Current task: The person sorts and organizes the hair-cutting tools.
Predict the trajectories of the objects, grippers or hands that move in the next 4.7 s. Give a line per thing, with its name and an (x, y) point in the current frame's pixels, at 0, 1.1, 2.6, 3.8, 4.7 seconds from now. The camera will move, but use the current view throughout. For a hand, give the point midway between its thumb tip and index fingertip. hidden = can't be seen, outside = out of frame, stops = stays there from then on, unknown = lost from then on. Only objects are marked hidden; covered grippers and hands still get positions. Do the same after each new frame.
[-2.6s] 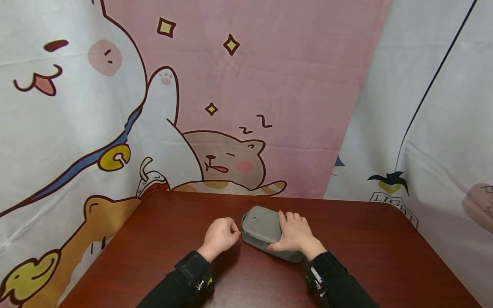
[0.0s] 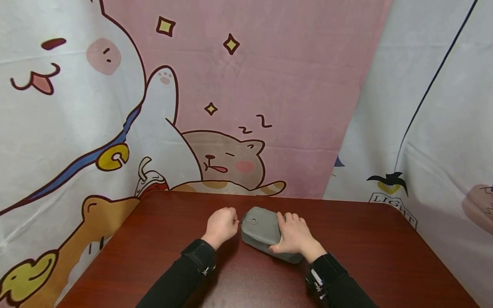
left hand: (238, 223) (235, 233) (235, 226) (245, 219) unknown

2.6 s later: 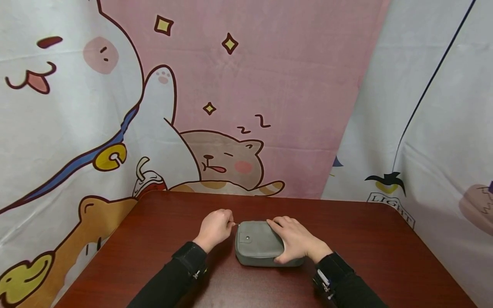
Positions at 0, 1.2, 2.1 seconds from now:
left hand: (234, 226) (243, 219) unknown

